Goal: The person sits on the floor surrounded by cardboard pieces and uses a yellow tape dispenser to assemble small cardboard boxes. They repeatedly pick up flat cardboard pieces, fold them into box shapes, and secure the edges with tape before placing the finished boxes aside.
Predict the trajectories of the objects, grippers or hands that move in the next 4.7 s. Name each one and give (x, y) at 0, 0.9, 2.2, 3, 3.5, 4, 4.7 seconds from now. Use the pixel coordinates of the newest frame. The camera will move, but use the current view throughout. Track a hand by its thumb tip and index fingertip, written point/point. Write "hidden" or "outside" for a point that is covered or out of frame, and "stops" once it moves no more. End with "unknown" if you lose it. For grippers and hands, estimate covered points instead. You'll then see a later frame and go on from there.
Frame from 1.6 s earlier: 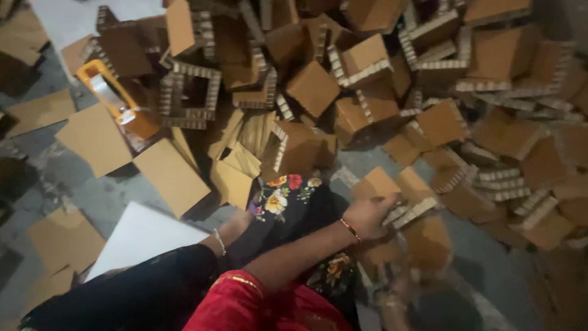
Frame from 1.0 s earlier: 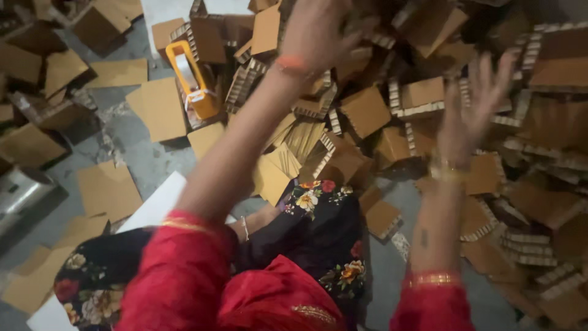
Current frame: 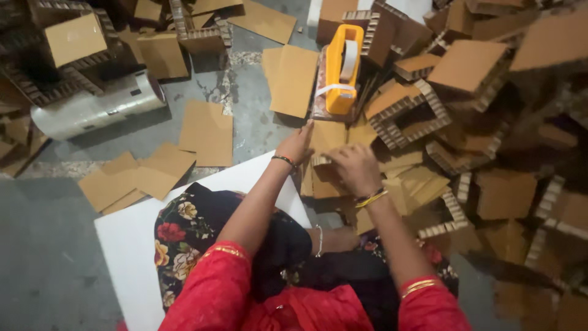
honeycomb cardboard corner piece: (329, 175) (319, 172) (331, 153) (332, 160) (328, 157) (333, 152) (338, 142)
flat cardboard sheet: hidden hidden (336, 176) (328, 175) (327, 171) (327, 171) (329, 161)
left hand: (312, 153)/(310, 120) (321, 135)/(318, 138) (318, 156)/(330, 146) (322, 154)/(327, 144) (317, 142)/(324, 138) (318, 137)/(328, 131) (321, 131)/(330, 126)
right hand: (337, 166)/(325, 152) (322, 163)/(320, 144) (344, 172)/(369, 146) (341, 161)/(359, 138) (363, 150)/(379, 127) (358, 81)/(361, 82) (343, 147)/(357, 143)

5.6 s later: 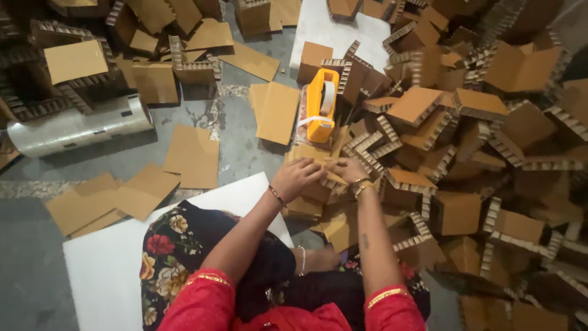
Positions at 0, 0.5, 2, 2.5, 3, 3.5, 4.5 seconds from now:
honeycomb cardboard corner piece: (320, 179) (321, 154) (316, 163) (319, 166) (327, 170) (315, 164) (312, 163)
flat cardboard sheet: (312, 191) (327, 158) hidden hidden hidden hidden hidden
left hand: (311, 179)/(322, 170) (303, 159)/(294, 144) (303, 157)/(314, 151) (307, 163)/(319, 156) (312, 175)/(327, 165) (302, 160)/(313, 151) (304, 161)/(311, 148)
right hand: (326, 164)/(330, 163) (332, 174)/(342, 163) (322, 156)/(334, 146) (322, 149)/(324, 148) (334, 162)/(338, 155) (326, 147)/(330, 138) (321, 154)/(332, 146)

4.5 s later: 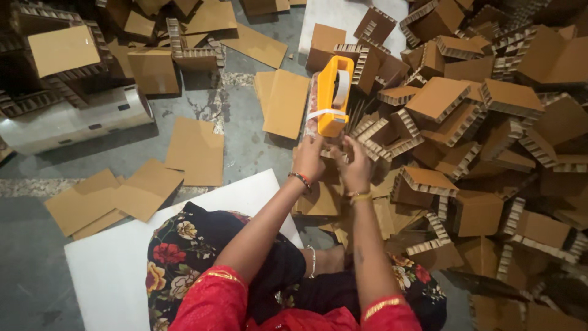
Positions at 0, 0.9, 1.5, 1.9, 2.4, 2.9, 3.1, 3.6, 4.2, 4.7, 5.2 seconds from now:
honeycomb cardboard corner piece: (327, 164) (352, 157) (111, 79) stops
honeycomb cardboard corner piece: hidden hidden (368, 162) (323, 197) (326, 190) (322, 188) (325, 187) (327, 185) (322, 181) (331, 183) (329, 179)
flat cardboard sheet: hidden hidden hidden hidden hidden hidden (352, 186) (364, 191) (320, 203) (317, 201) (320, 194)
left hand: (316, 157)/(323, 144) (322, 150)/(330, 138) (308, 156)/(306, 142) (307, 160)/(307, 139) (310, 160)/(314, 139) (317, 171)/(318, 167) (316, 167)/(317, 167) (317, 167)/(318, 165) (323, 178)/(322, 169) (322, 189)/(329, 167) (318, 168)/(322, 163)
right hand: (335, 151)/(346, 142) (375, 166)/(378, 160) (373, 185)/(380, 177) (325, 208)/(327, 192) (348, 188)/(345, 171) (344, 185)/(341, 156) (363, 187)/(358, 167) (370, 188)/(392, 172) (330, 191)/(331, 184) (321, 192)/(321, 182) (334, 185)/(339, 173)

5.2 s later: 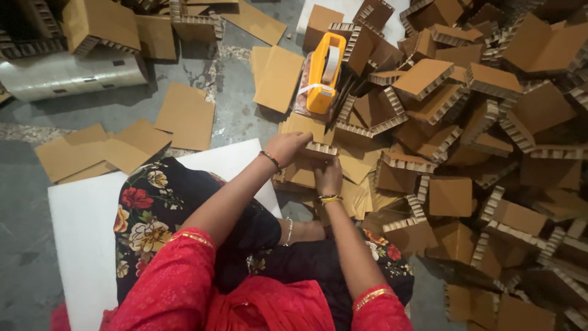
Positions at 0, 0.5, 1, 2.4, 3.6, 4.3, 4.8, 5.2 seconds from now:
honeycomb cardboard corner piece: (312, 158) (312, 154) (313, 145) (323, 157) (313, 141) (312, 137) (320, 142) (320, 138)
flat cardboard sheet: (301, 173) (299, 168) (303, 168) (314, 170) (302, 158) hidden hidden hidden
left hand: (301, 145)/(306, 141) (300, 139)/(307, 135) (301, 132)/(307, 128) (317, 150)/(326, 150) (305, 134)/(317, 121) (305, 128)/(314, 123) (307, 130)/(315, 125) (307, 134)/(317, 127)
right hand: (317, 166)/(324, 156) (314, 158)/(325, 149) (335, 92)/(335, 96) (338, 150)/(334, 150) (326, 147)/(331, 132) (334, 128)/(333, 130) (322, 141)/(330, 130) (324, 119)/(325, 123)

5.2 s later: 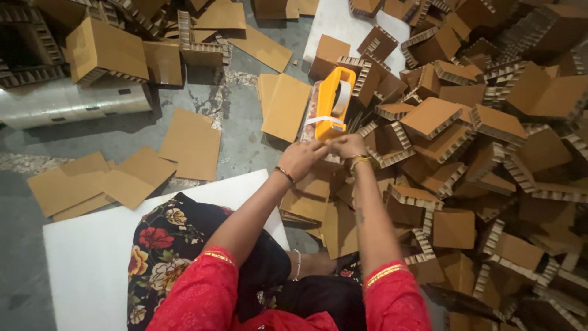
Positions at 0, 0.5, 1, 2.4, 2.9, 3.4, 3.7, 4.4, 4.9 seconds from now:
honeycomb cardboard corner piece: (326, 161) (332, 177) (320, 170) (325, 159) (335, 169) (215, 53) (102, 61) stops
honeycomb cardboard corner piece: (369, 145) (369, 145) (369, 145) (369, 145) (369, 145) (369, 145) (361, 162) (319, 195) (311, 199)
left hand: (315, 158)/(325, 150) (323, 184)/(338, 180) (308, 164)/(317, 146) (311, 154)/(316, 137) (324, 163)/(331, 154) (208, 98)/(211, 80) (300, 140)/(295, 138) (301, 165)/(304, 142) (319, 174)/(312, 158)
right hand: (328, 141)/(329, 144) (347, 174)/(351, 165) (328, 181)/(335, 166) (337, 146)/(334, 142) (337, 155)/(334, 154) (369, 173)/(383, 163) (377, 163)/(379, 163) (340, 193)/(332, 175) (330, 197)/(328, 180)

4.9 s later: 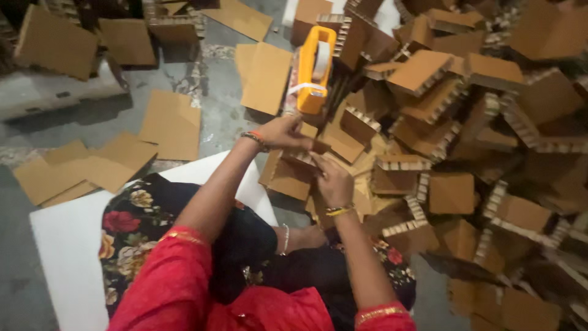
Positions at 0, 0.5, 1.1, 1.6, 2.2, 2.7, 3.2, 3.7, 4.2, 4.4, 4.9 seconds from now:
honeycomb cardboard corner piece: (294, 173) (302, 162) (303, 153) (296, 155) (306, 155) (305, 144) (302, 134) (307, 133) (320, 140) (314, 150) (315, 108)
flat cardboard sheet: hidden (344, 162) (354, 180) (313, 162) (296, 169) (300, 160) (302, 152) (305, 153) (309, 153) (308, 162) (318, 119)
left hand: (304, 147)/(297, 129) (296, 141)/(301, 137) (293, 135)/(301, 133) (298, 146)/(308, 137) (301, 153)/(304, 140) (294, 131)/(302, 125) (300, 121)/(305, 116) (302, 124)/(304, 119) (301, 130)/(312, 118) (308, 149)/(319, 141) (299, 123)/(280, 100)
right hand: (315, 170)/(311, 152) (345, 174)/(351, 166) (356, 181)/(373, 173) (316, 160)/(326, 149) (311, 161)/(316, 141) (340, 106)/(336, 95) (326, 116)/(325, 130) (324, 114)/(325, 111) (321, 122)/(321, 122) (329, 139)/(331, 127) (312, 157)/(340, 134)

